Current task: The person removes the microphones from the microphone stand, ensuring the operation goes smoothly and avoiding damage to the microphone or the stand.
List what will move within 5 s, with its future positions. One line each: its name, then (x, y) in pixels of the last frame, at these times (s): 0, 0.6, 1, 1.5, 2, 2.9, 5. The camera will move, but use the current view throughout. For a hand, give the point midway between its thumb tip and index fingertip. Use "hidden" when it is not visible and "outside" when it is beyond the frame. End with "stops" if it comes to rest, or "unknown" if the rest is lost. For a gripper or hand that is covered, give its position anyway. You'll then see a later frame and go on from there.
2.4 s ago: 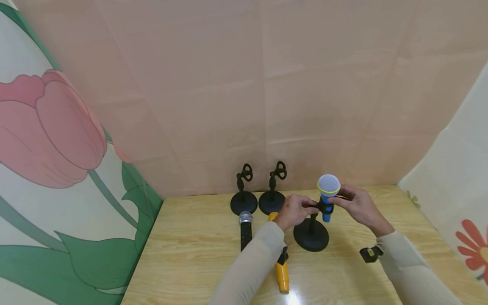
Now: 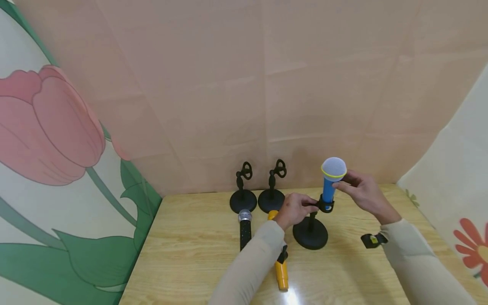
blue toy microphone with yellow ring: (330, 180) (333, 176) (336, 173) (344, 178) (347, 190) (339, 218) hidden
black microphone stand with round base: (311, 223) (312, 223) (311, 223) (311, 223) (311, 220) (312, 210) (309, 189)
left hand: (329, 207) (328, 207) (328, 207) (329, 208) (328, 205) (327, 195) (322, 175)
right hand: (342, 179) (345, 174) (347, 172) (355, 176) (357, 189) (349, 215) unknown

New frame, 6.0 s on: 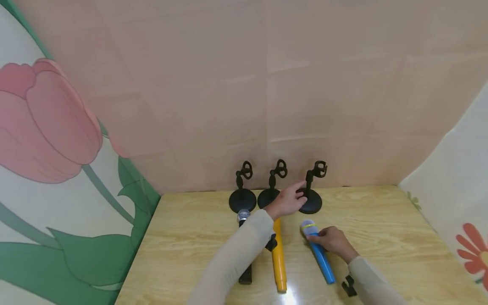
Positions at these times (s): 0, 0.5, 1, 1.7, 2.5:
left hand: (317, 189) (293, 193) (284, 195) (269, 197) (241, 206)
right hand: (321, 240) (324, 240) (323, 238) (330, 233) (341, 233)

